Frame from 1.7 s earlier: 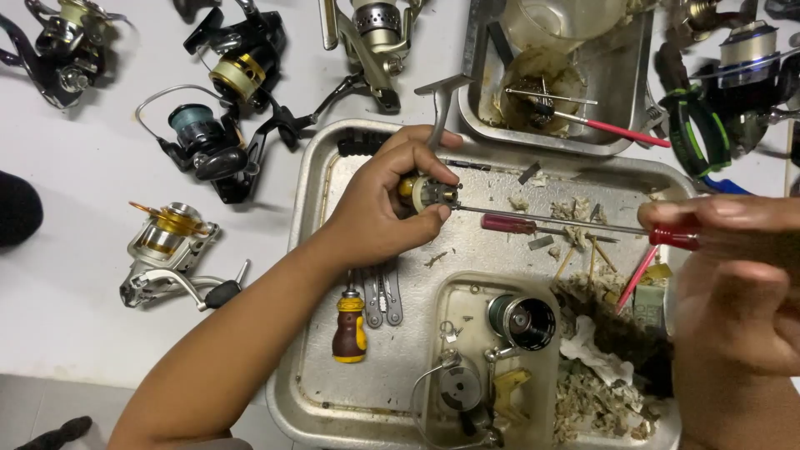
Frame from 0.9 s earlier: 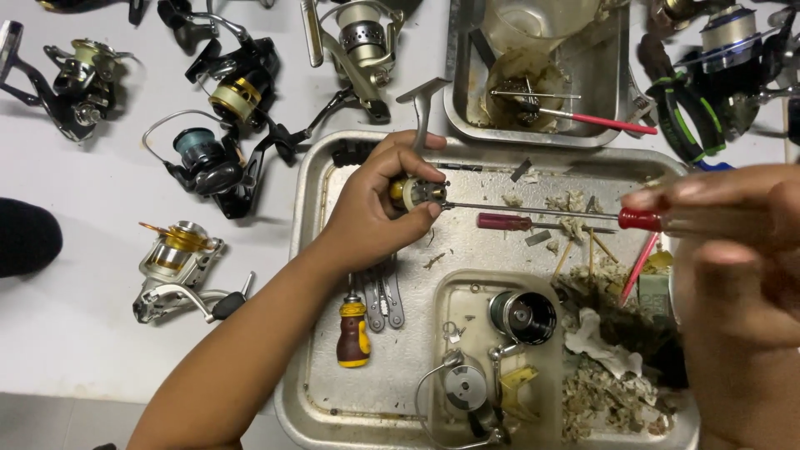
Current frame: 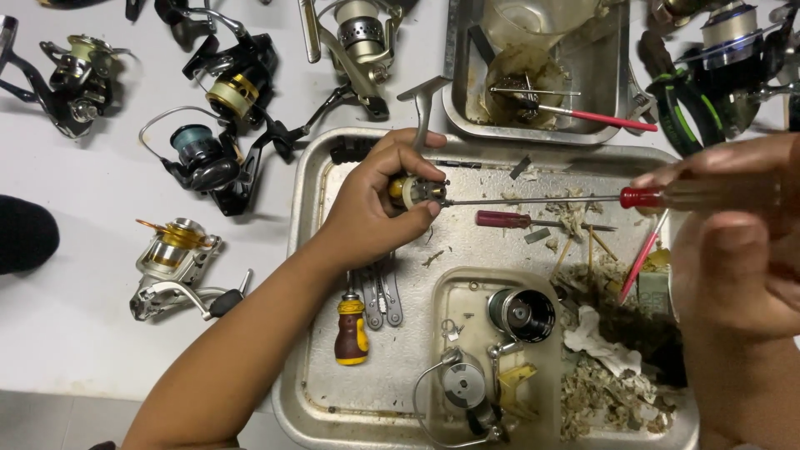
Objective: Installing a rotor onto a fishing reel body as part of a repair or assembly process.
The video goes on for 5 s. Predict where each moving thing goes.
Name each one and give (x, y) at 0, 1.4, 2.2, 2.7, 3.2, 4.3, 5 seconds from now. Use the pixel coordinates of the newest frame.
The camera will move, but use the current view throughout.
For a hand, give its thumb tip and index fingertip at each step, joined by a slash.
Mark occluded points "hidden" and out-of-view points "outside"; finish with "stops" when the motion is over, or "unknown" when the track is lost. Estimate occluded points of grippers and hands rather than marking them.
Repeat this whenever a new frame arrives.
long screwdriver with red and clear handle: (626, 198) (626, 217) (626, 193) (625, 210) (614, 208) (612, 209) (613, 224)
right hand: (732, 217)/(707, 176) (711, 240)/(709, 214) (763, 209)/(741, 113) (747, 230)/(752, 182) (719, 236)/(747, 145) (731, 240)/(722, 155) (731, 249)/(692, 213)

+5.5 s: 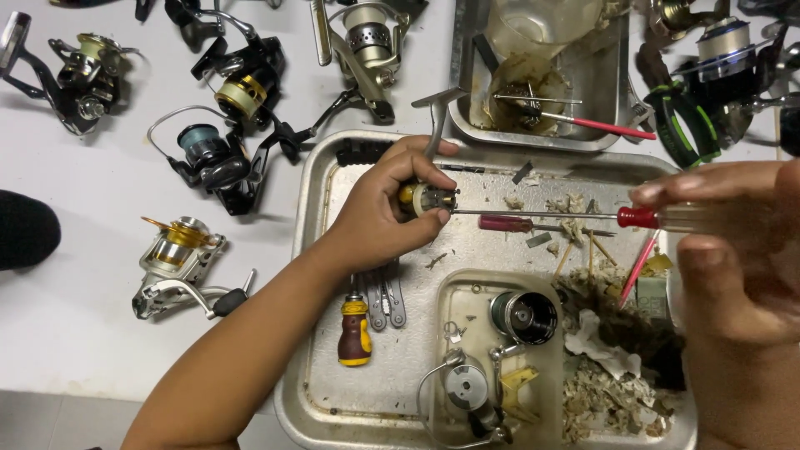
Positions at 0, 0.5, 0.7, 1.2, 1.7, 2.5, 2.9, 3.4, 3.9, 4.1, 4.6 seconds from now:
long screwdriver with red and clear handle: (624, 217) (652, 201) (668, 180) (653, 186) (641, 199) (636, 196) stops
right hand: (698, 240)/(790, 160) (740, 217)/(708, 184) (771, 196)/(734, 154) (744, 204)/(719, 165) (726, 218)/outside (736, 220)/outside (736, 208)/outside (708, 210)/(764, 177) (711, 204)/(754, 172) (703, 213)/(743, 172) (700, 218)/(732, 176)

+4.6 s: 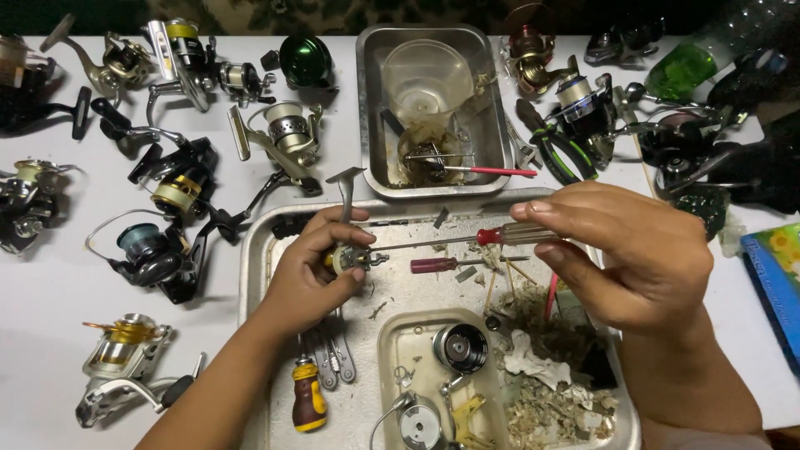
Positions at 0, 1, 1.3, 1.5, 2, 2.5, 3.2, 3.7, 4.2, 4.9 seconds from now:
long screwdriver with red and clear handle: (482, 238) (491, 232) (495, 230) (493, 223) (494, 231) (498, 243) (498, 269) (495, 245) (502, 250) (502, 240)
left hand: (364, 268)/(369, 244) (364, 272)/(372, 252) (361, 268)/(367, 249) (361, 270)/(367, 250) (364, 275)/(372, 255) (365, 277)/(371, 258) stops
right hand: (532, 244)/(538, 211) (534, 238)/(561, 196) (553, 233)/(568, 206) (571, 221)/(583, 163) (578, 232)/(581, 183) (571, 248)/(587, 207) (548, 290)/(578, 279) (585, 259)/(589, 210) (551, 261)/(583, 226) (574, 248)/(585, 198)

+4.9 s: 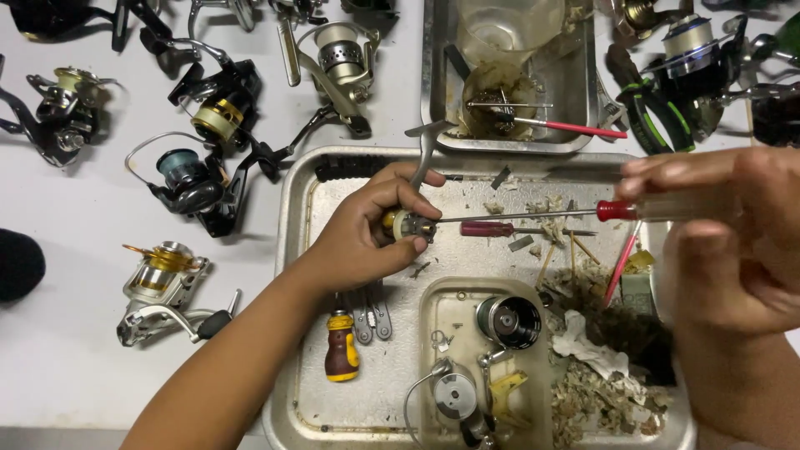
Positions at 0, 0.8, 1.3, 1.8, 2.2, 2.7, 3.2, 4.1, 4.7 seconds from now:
long screwdriver with red and clear handle: (602, 210) (596, 217) (601, 223) (595, 222) (594, 215) (593, 205) (597, 209) (625, 198) (599, 208)
right hand: (702, 230)/(750, 166) (677, 238)/(749, 157) (702, 255)/(731, 196) (685, 251)/(757, 161) (656, 234)/(702, 186) (661, 216)/(704, 161) (653, 225)/(707, 186) (715, 215)/(766, 140) (669, 222)/(717, 158)

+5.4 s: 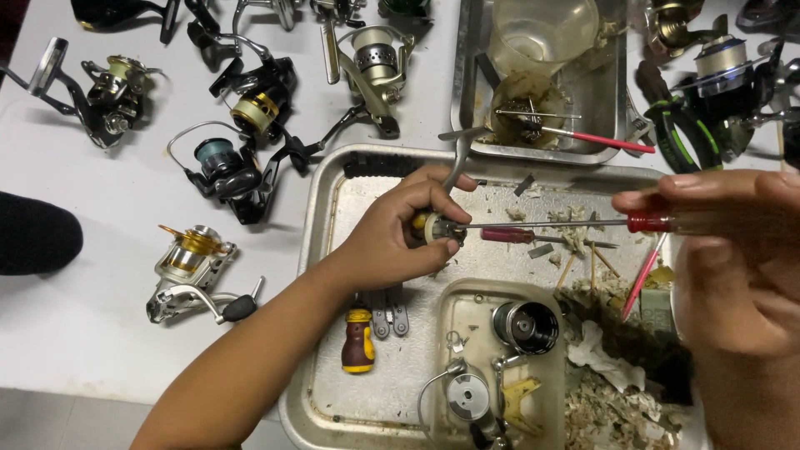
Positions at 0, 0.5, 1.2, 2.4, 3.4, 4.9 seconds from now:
grey fishing reel body: (435, 226) (437, 224) (430, 206) (428, 214) (422, 209) (427, 220)
long screwdriver with red and clear handle: (634, 222) (625, 229) (628, 203) (634, 226) (634, 215) (643, 219)
left hand: (454, 244)/(461, 224) (456, 242)/(464, 222) (453, 220)/(456, 196) (455, 233)/(454, 206) (451, 226)/(447, 200) (454, 240)/(454, 214)
right hand: (712, 240)/(760, 172) (673, 247)/(738, 222) (686, 212)/(733, 179) (688, 241)/(745, 201) (691, 226)/(743, 187) (689, 227)/(740, 205)

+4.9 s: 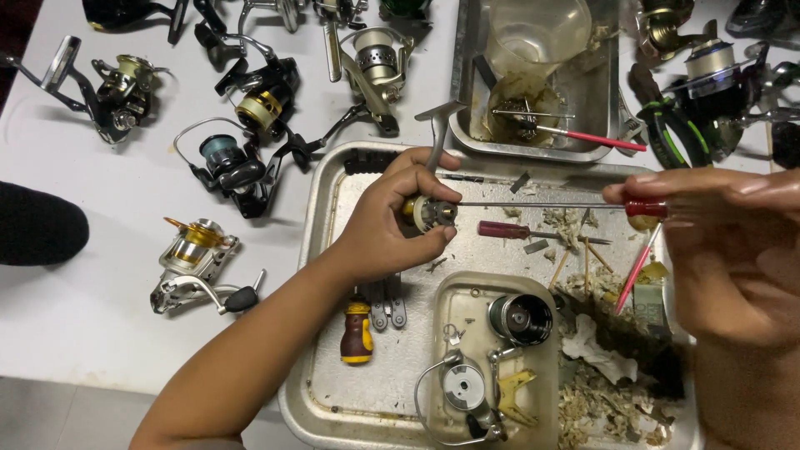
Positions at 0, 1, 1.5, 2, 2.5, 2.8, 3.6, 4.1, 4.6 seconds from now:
long screwdriver with red and clear handle: (630, 207) (634, 207) (629, 202) (630, 196) (626, 204) (623, 206) (624, 208) (692, 197) (642, 208)
right hand: (674, 215)/(719, 192) (682, 223)/(721, 180) (673, 209)/(721, 179) (694, 206)/(722, 163) (686, 221)/(722, 163) (683, 222)/(723, 165) (677, 219)/(710, 191) (752, 218)/(697, 169) (694, 208)/(728, 161)

